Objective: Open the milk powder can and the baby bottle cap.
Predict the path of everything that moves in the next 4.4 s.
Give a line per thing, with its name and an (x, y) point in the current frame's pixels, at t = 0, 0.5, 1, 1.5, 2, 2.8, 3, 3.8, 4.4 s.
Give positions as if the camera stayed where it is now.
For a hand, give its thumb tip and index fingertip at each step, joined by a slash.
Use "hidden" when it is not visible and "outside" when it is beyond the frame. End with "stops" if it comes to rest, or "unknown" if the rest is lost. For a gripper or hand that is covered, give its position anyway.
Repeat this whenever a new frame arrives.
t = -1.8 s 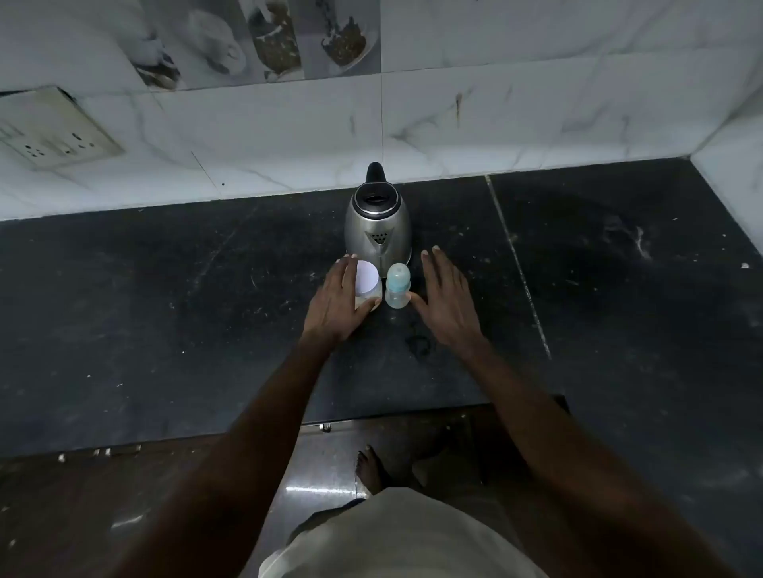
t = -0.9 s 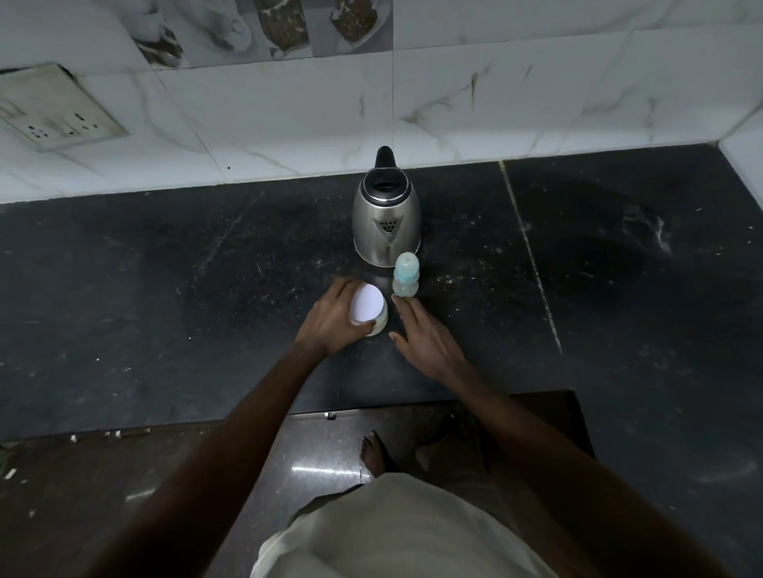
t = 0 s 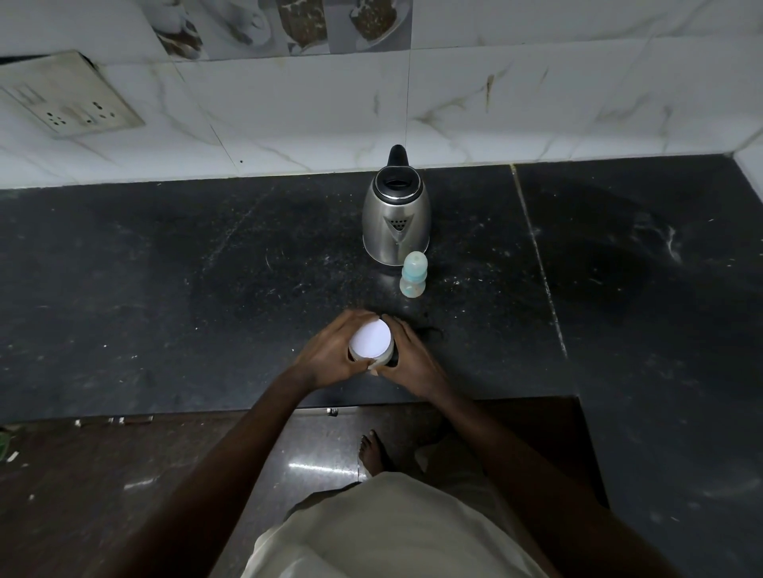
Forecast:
clear milk powder jar: (374, 353) (375, 350) (374, 352) (380, 349) (378, 351) (379, 351) (370, 342) stops
round lavender jar lid: (371, 338) (370, 336) (369, 336) (372, 331) (373, 336) (372, 326) (359, 303) (322, 343) hidden
left hand: (374, 362)/(372, 317) (372, 359)/(370, 310) (373, 359)/(367, 312) (391, 348)/(363, 316) (378, 354)/(386, 308) (389, 323)/(355, 315) (381, 302)/(347, 297) (338, 357)/(298, 331) (328, 316)/(321, 303)
right hand: (375, 373)/(388, 317) (366, 369)/(382, 320) (366, 369)/(383, 321) (361, 362)/(384, 323) (361, 360)/(385, 319) (361, 364)/(381, 323) (360, 368)/(380, 324) (359, 368)/(382, 316) (418, 307)/(440, 268)

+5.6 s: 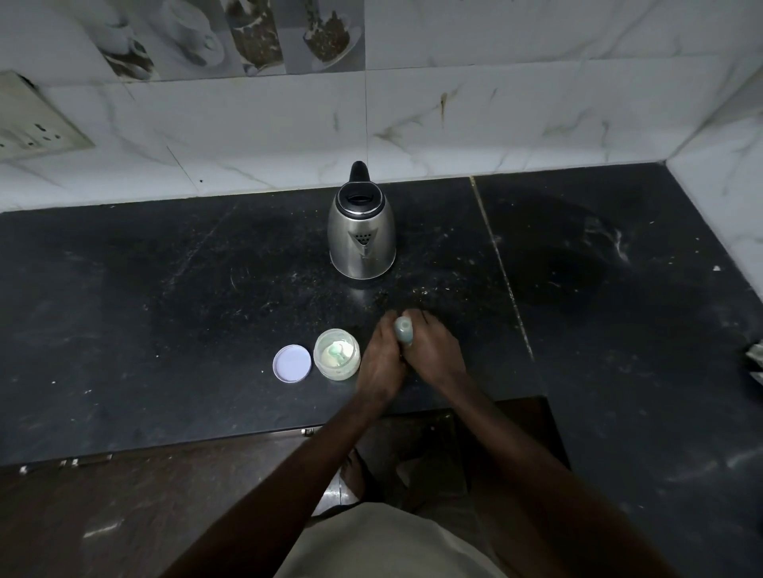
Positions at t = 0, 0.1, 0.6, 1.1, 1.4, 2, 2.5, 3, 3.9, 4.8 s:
clear bottle cap: (404, 327) (404, 327) (408, 334) (406, 333) (407, 335) (407, 333) (405, 333) (404, 336) (438, 327) hidden
right hand: (400, 334)/(407, 323) (401, 335)/(408, 324) (401, 350)/(412, 318) (404, 352)/(408, 325) (411, 350)/(400, 321) (404, 353)/(404, 319) (400, 355)/(398, 320) (403, 355)/(395, 317) (434, 341)/(438, 310) (397, 351)/(402, 324)

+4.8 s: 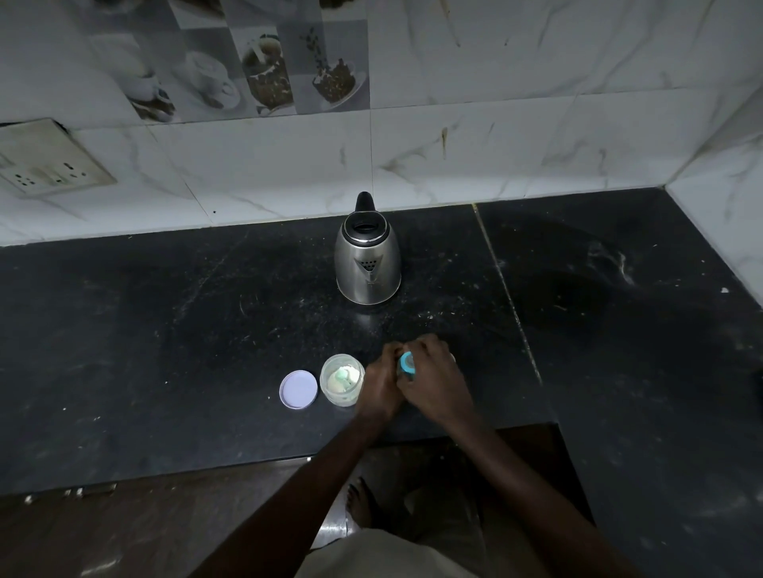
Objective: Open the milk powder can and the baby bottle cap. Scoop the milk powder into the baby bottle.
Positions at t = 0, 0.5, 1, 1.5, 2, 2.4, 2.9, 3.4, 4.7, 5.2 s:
blue bottle ring with nipple: (408, 362) (405, 360) (409, 361) (403, 363) (406, 369) (466, 333) (466, 361) stops
left hand: (415, 372)/(403, 350) (412, 374)/(398, 346) (415, 375)/(396, 348) (409, 375)/(398, 350) (410, 376)/(398, 351) (415, 377)/(402, 344) (415, 377)/(403, 341) (412, 385)/(400, 338) (348, 398)/(343, 359) (358, 397)/(353, 354)
right hand: (402, 376)/(407, 349) (408, 367)/(408, 349) (418, 376)/(398, 332) (402, 373)/(400, 348) (407, 367)/(396, 355) (473, 338)/(471, 317) (475, 366)/(470, 346) (480, 378)/(476, 342) (352, 374)/(358, 377) (368, 375)/(365, 373)

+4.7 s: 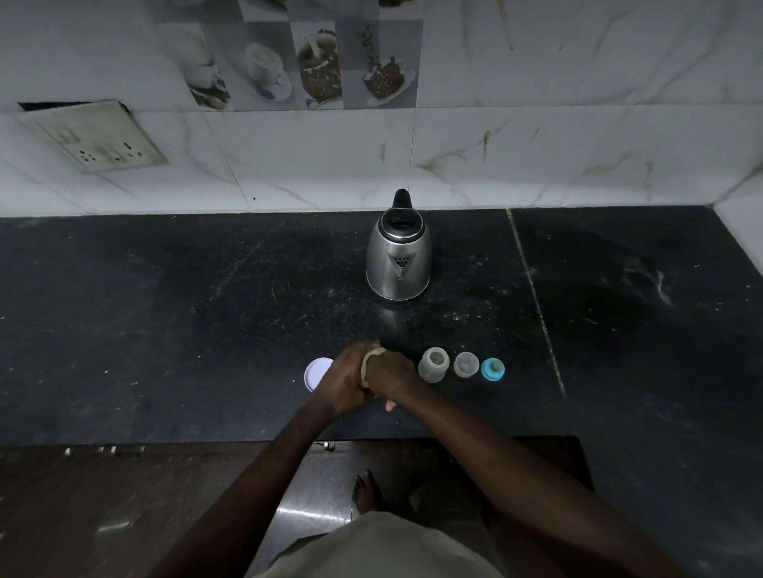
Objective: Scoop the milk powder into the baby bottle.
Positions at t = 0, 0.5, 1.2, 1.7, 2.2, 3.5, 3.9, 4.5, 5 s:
small pale green scoop: hidden hidden (389, 370) (391, 373) (428, 344) (443, 360) (444, 360) (454, 340) (389, 332)
left hand: (372, 388)/(370, 350) (382, 389)/(380, 346) (382, 393)/(381, 343) (382, 390)/(375, 339) (373, 383)/(355, 332) (434, 376)/(426, 334) (435, 376)/(427, 343) (437, 381)/(428, 333) (380, 362)/(370, 316)
right hand: (377, 366)/(382, 370) (393, 368)/(390, 366) (405, 370)/(398, 378) (410, 378)/(405, 381) (444, 360)/(442, 357) (466, 388)/(464, 372) (465, 385)/(466, 373) (465, 362)/(466, 359) (407, 337)/(404, 334)

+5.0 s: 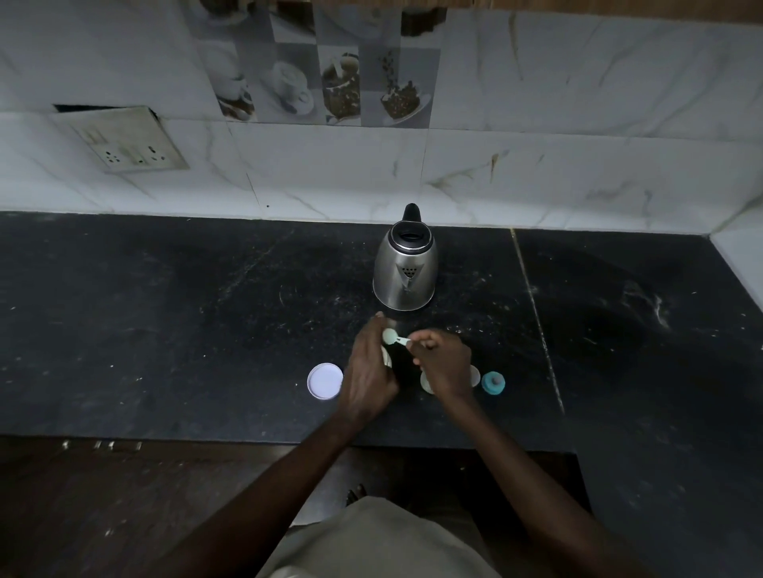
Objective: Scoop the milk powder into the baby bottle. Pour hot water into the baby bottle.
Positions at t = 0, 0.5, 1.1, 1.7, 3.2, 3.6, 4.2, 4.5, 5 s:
clear milk powder jar: (385, 360) (364, 362) (371, 355) stops
small pale green scoop: (395, 338) (383, 349) (369, 360) stops
steel electric kettle: (405, 263) (405, 263) (405, 263) (411, 263) (437, 293) (440, 296) stops
left hand: (385, 368)/(377, 322) (365, 367)/(350, 330) (418, 342)/(414, 308) (411, 230)/(396, 235) (453, 320)/(424, 280) (453, 333)/(426, 287) (452, 342)/(427, 295) stops
right hand: (412, 344)/(410, 341) (377, 349)/(374, 347) (450, 291)/(446, 292) (401, 210)/(408, 224) (439, 271)/(446, 263) (443, 281)/(447, 270) (445, 288)/(451, 275) (448, 291)/(453, 282) (448, 295)/(453, 283)

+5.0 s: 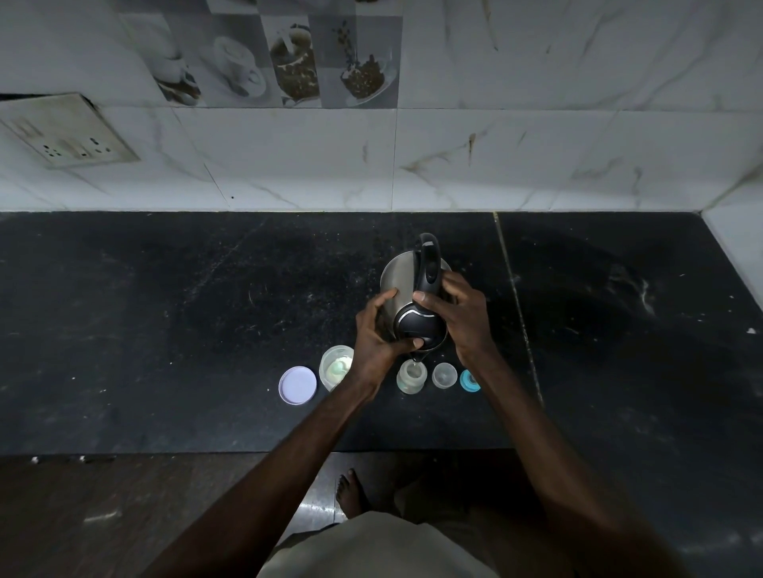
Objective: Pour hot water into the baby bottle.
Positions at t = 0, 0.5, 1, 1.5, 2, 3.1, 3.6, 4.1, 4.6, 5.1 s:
steel electric kettle: (416, 299) (415, 295) (417, 294) (414, 291) (412, 289) (410, 288) (399, 286) (381, 271) stops
left hand: (425, 352)/(398, 298) (422, 351)/(397, 297) (424, 349)/(398, 296) (420, 346)/(395, 293) (420, 344)/(394, 290) (418, 336)/(392, 286) (397, 272)/(389, 262) (380, 245)/(377, 246) (378, 237)/(374, 244) (379, 235)/(374, 246)
right hand: (417, 298)/(423, 285) (417, 297)/(422, 280) (417, 293)/(424, 274) (414, 292)/(420, 273) (413, 290)/(419, 270) (411, 278)/(415, 264) (396, 252)/(393, 254) (380, 228)/(378, 232) (378, 221)/(376, 232) (379, 219)/(377, 231)

